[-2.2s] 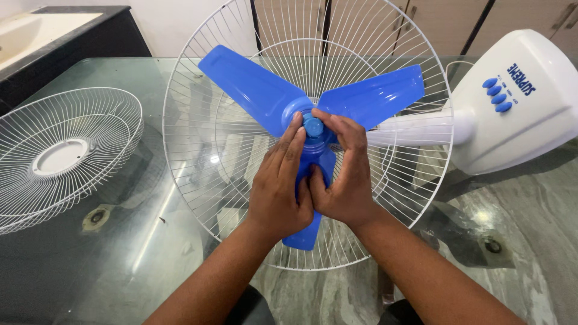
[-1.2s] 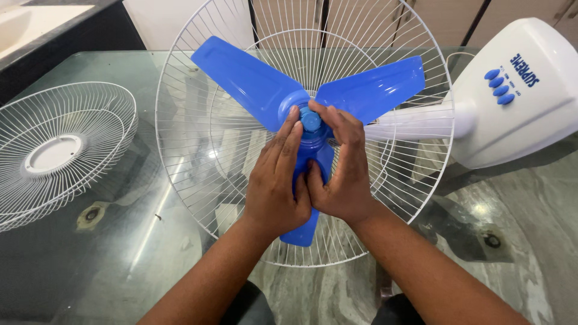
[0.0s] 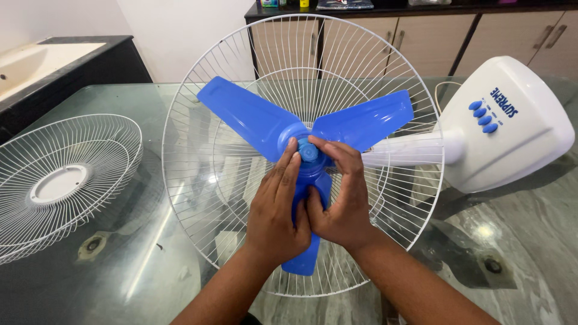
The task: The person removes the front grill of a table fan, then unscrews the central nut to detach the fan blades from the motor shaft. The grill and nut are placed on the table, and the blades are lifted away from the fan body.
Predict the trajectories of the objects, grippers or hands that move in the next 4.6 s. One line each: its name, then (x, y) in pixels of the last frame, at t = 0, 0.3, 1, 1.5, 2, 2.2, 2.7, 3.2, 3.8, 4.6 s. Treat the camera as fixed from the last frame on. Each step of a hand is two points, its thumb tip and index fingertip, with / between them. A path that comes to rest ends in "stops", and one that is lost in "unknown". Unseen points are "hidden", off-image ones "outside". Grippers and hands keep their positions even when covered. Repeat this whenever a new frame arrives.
right hand: (315, 185)/(325, 147) (315, 186)/(325, 144) (314, 186)/(324, 144) (314, 187)/(325, 145) (317, 182)/(331, 158) (316, 183)/(330, 149) (315, 184)/(327, 145) (316, 185)/(331, 151) (314, 185)/(329, 150) (315, 183)/(330, 145)

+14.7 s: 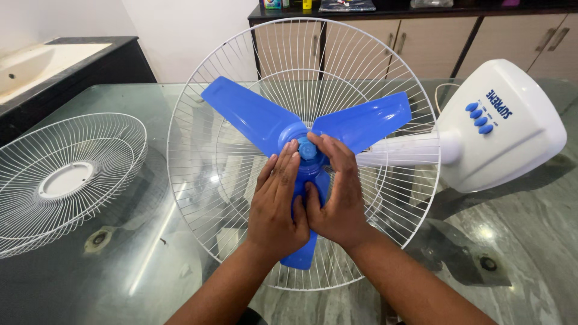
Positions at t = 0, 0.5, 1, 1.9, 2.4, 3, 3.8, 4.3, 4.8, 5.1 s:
left hand: (296, 196)/(295, 152) (296, 196)/(295, 151) (297, 197)/(296, 153) (297, 197)/(296, 152) (296, 196)/(295, 153) (294, 196)/(291, 154) (291, 192)/(268, 152) (292, 192)/(272, 154) stops
right hand: (312, 182)/(324, 141) (318, 173)/(329, 147) (318, 171)/(330, 147) (316, 175)/(319, 142) (314, 177)/(325, 139) (313, 176)/(326, 137) (311, 180)/(327, 143) (311, 180)/(325, 140) (312, 178)/(321, 138) (317, 172)/(335, 145)

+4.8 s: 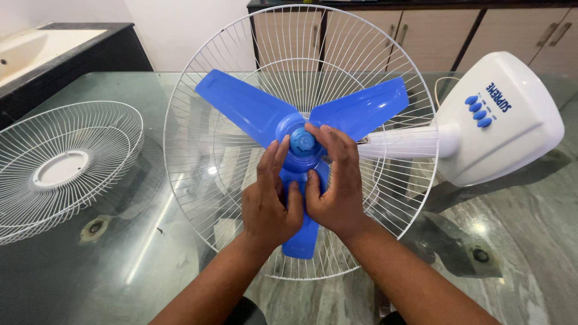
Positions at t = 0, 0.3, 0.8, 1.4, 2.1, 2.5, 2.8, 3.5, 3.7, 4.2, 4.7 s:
left hand: (293, 183)/(272, 142) (293, 185)/(273, 143) (292, 184)/(273, 142) (291, 183)/(272, 141) (294, 187)/(277, 140) (293, 185)/(277, 141) (296, 188)/(279, 141) (275, 171)/(263, 128) (275, 164)/(266, 135) (281, 175)/(272, 147) (289, 181)/(279, 149)
right hand: (312, 169)/(322, 128) (317, 164)/(335, 135) (309, 164)/(322, 130) (300, 155)/(308, 129) (304, 159)/(310, 130) (316, 158)/(291, 136) (308, 156)/(294, 134) (305, 160)/(305, 132) (313, 162)/(296, 119) (307, 164)/(303, 113) (328, 157)/(303, 104)

